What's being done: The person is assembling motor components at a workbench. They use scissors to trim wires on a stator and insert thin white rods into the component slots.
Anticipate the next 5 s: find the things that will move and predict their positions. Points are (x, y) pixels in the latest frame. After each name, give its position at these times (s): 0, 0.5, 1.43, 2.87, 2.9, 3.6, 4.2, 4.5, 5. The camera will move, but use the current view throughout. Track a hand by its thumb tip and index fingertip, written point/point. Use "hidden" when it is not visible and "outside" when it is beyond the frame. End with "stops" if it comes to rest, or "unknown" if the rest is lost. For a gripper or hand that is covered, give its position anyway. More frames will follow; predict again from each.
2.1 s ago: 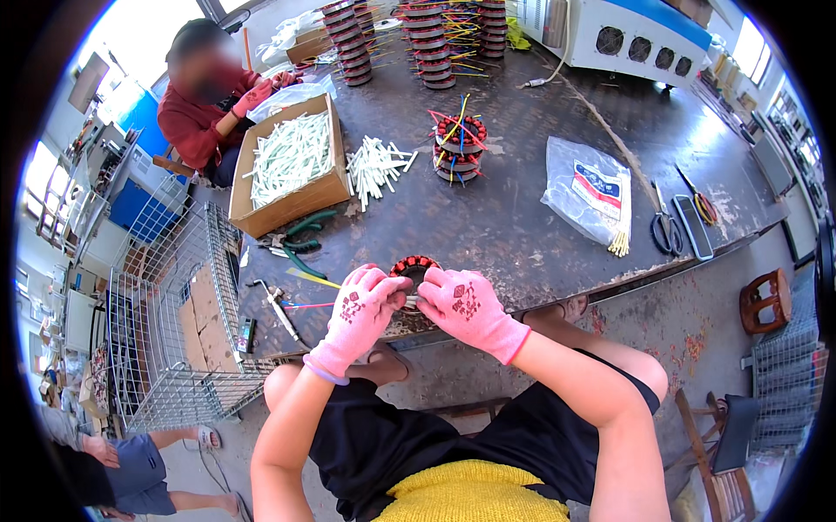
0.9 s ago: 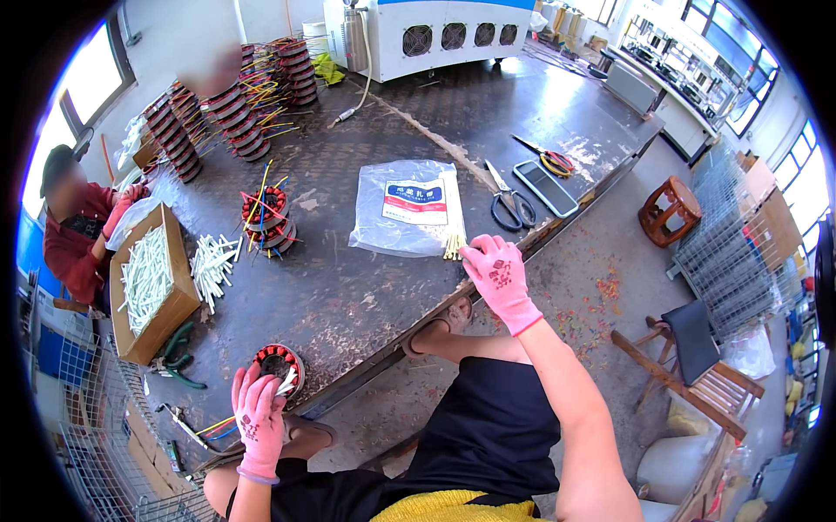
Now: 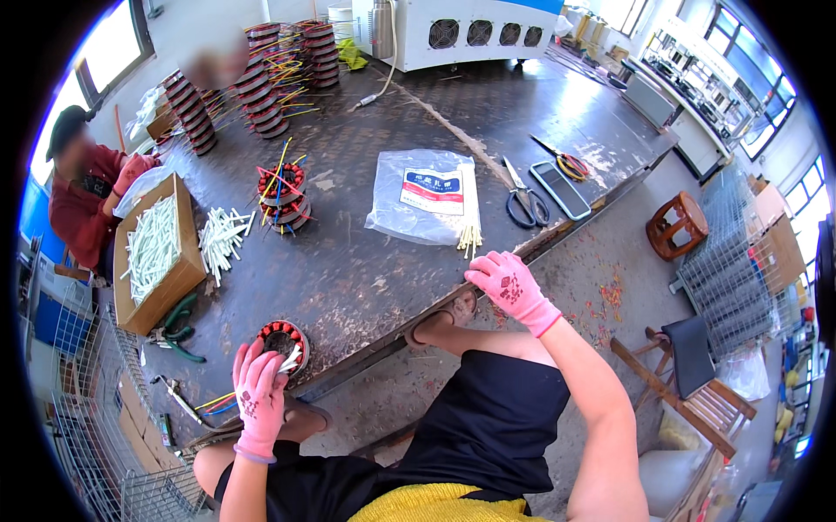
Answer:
white cable tie: (470, 256) (386, 329) (310, 390) (303, 360) (304, 361) (307, 355) (305, 367) (325, 370) (307, 366)
left hand: (279, 377)/(279, 358) (291, 374)/(286, 354) (295, 369)/(287, 355) (296, 370)/(298, 348) stops
right hand: (480, 283)/(470, 276) (425, 388)/(418, 377) (338, 429)/(329, 419) (311, 369)/(312, 358) (311, 369)/(313, 358) (308, 365)/(313, 357) (297, 358)/(290, 352) (309, 328)/(298, 325) (314, 375)/(313, 372)

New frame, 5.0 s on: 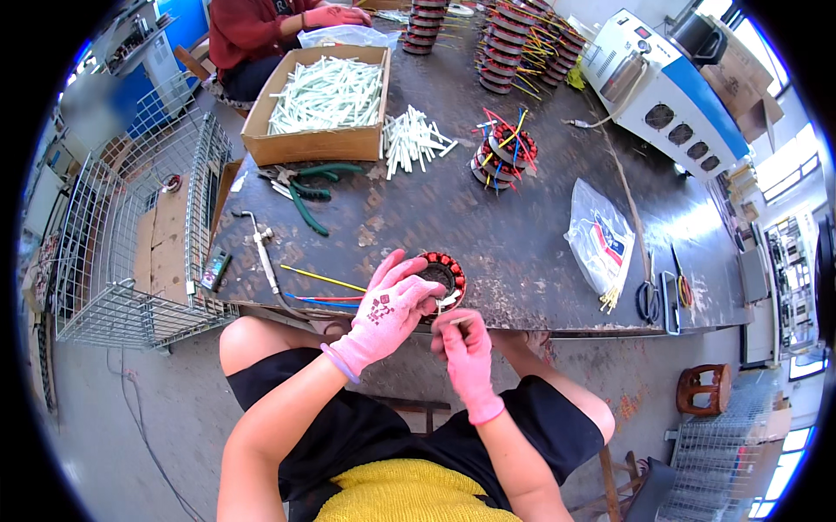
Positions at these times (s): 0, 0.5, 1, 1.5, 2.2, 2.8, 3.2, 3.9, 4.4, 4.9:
white cable tie: (440, 311) (441, 251) (414, 268) (409, 281) (416, 278) (452, 278) (459, 283) (458, 284) (463, 282) (466, 284)
white cable tie: hidden hidden hidden hidden (603, 310) (509, 356) (456, 350) (450, 312) stops
left hand: (428, 304)/(439, 290) (427, 309)/(432, 298) (412, 301)/(427, 291) (410, 302)/(425, 291) (417, 302)/(426, 291) (437, 312)/(446, 288) (431, 302)/(444, 293) (432, 299)/(439, 288) (434, 308)/(452, 294) (434, 309)/(454, 296)
right hand: (445, 323)/(444, 320) (440, 263)/(436, 264) (581, 312)/(588, 304) (595, 315)/(599, 309) (590, 333)/(594, 319) (513, 412)/(529, 406) (453, 414)/(469, 405) (448, 353)/(449, 336) (449, 323)/(436, 325) (451, 324)/(437, 330)

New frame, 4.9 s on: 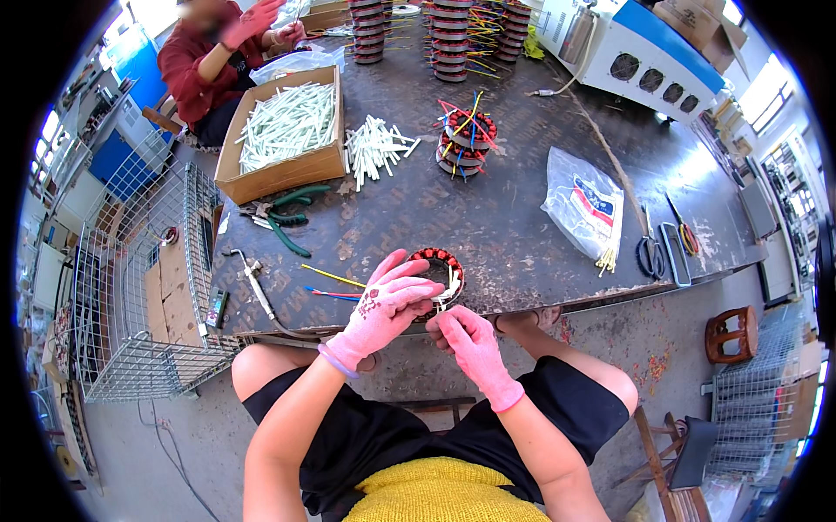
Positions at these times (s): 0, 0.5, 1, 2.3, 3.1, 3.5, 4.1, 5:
white cable tie: (451, 277) (450, 276) (450, 277) hidden hidden (455, 334) (448, 313) (423, 316)
white cable tie: (439, 307) (439, 302) (440, 298) (451, 321) (443, 299) (439, 288) (445, 248) (407, 276)
right hand: (441, 319)/(430, 327) (439, 313)/(429, 325) (439, 301)/(432, 321) (445, 325)/(446, 317) (477, 205)/(473, 200) (449, 321)/(451, 304) (452, 297)/(457, 289) (598, 291)/(602, 282)

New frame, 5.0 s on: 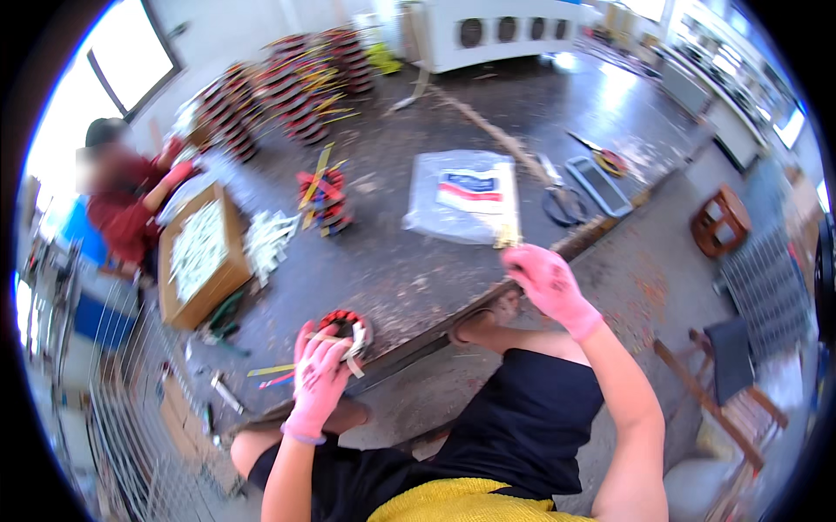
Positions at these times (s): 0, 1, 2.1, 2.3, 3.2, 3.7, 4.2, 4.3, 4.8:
white cable tie: (354, 365) (340, 386) (344, 385) (342, 384) (350, 384) (354, 392) (353, 389) (353, 388) (367, 381)
white cable tie: (327, 338) (338, 348) (337, 345) (337, 345) hidden hidden hidden hidden (354, 342)
white cable tie: (506, 243) (378, 375) (381, 371) (373, 340) (368, 347) (361, 345) (372, 339) (370, 338) (358, 335)
left hand: (361, 360)/(351, 344) (356, 372)/(352, 350) (359, 370)/(347, 348) (362, 367)/(349, 342) (367, 362)/(356, 328) (369, 360)/(361, 329) (371, 358)/(360, 332) (370, 356)/(360, 334) (370, 344)/(361, 339)
right hand: (514, 274)/(512, 264) (418, 414)/(409, 406) (380, 375)/(366, 366) (376, 356)/(368, 351) (376, 348)/(372, 355) (367, 338)/(371, 353) (366, 343)/(372, 353) (371, 340)/(377, 343) (369, 319)/(363, 314)

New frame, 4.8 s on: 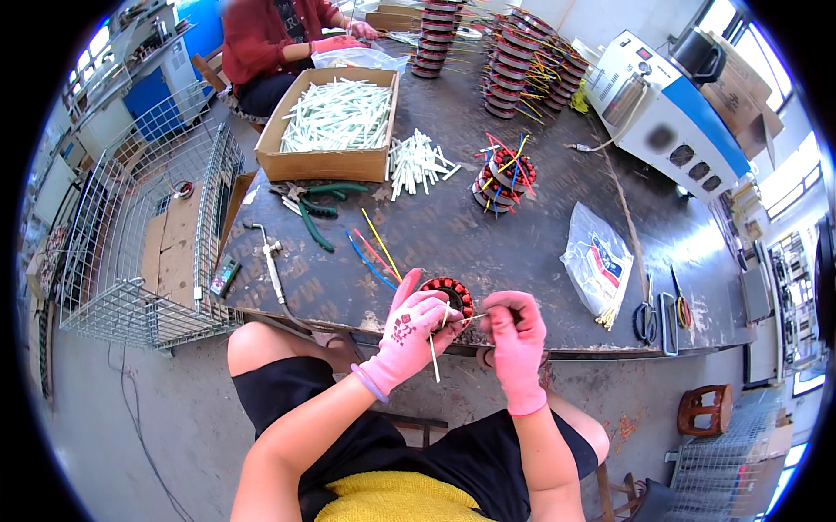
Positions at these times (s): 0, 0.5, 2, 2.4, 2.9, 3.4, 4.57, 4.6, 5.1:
red-coil stator with colored leads: (445, 303) (447, 301) (435, 305) (436, 303) (424, 301) (456, 295) (442, 302) stops
large dark-handled scissors: (647, 316) (647, 316) (647, 316) (647, 316) (647, 316) (647, 316) (645, 347) (635, 355) (467, 385)
white cable tie: (434, 356) (423, 365) (413, 361) (414, 355) (403, 346) (437, 335) (387, 327) (386, 325) (386, 278)
white cable tie: (445, 315) hidden hidden hidden hidden hidden hidden hidden (414, 272)
left hand: (458, 325)/(456, 316) (444, 342)/(454, 318) (425, 330)/(426, 315) (419, 322)/(419, 310) (426, 321)/(426, 306) (438, 330)/(439, 309) (408, 317)/(438, 308) (407, 312)/(438, 301) (416, 349)/(410, 306)
right hand: (494, 310)/(492, 303) (466, 330)/(461, 328) outside unknown

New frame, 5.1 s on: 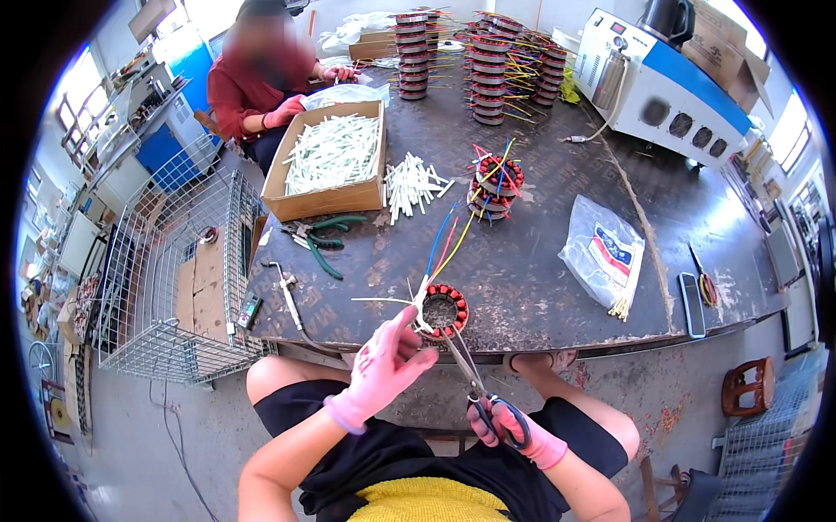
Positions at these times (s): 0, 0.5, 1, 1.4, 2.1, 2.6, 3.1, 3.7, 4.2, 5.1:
large dark-handled scissors: (481, 393) (461, 375) (463, 377) (461, 378) (444, 372) (432, 369) (428, 365) (413, 356) (406, 348) (630, 334)
white cable tie: hidden (413, 337) (390, 342) (381, 340) (363, 323) (363, 321) (366, 293) (364, 297) (364, 298) (352, 303)
left hand: (426, 362)/(415, 322) (394, 340)/(406, 346) (394, 340)/(406, 345) (389, 337)/(403, 341) (385, 313)/(396, 323) (383, 311)/(396, 325) (395, 294)/(405, 298) (382, 291)/(397, 307) (385, 293)/(397, 308) (369, 289)/(393, 302)
right hand: (494, 406)/(472, 416) (473, 387)/(448, 409) (467, 387)/(452, 412) (464, 391)/(453, 416) (452, 379)/(428, 405) (442, 378)/(422, 405) (444, 373)/(411, 400) (430, 360)/(397, 388) (428, 347)/(387, 381) (613, 348)/(629, 354)

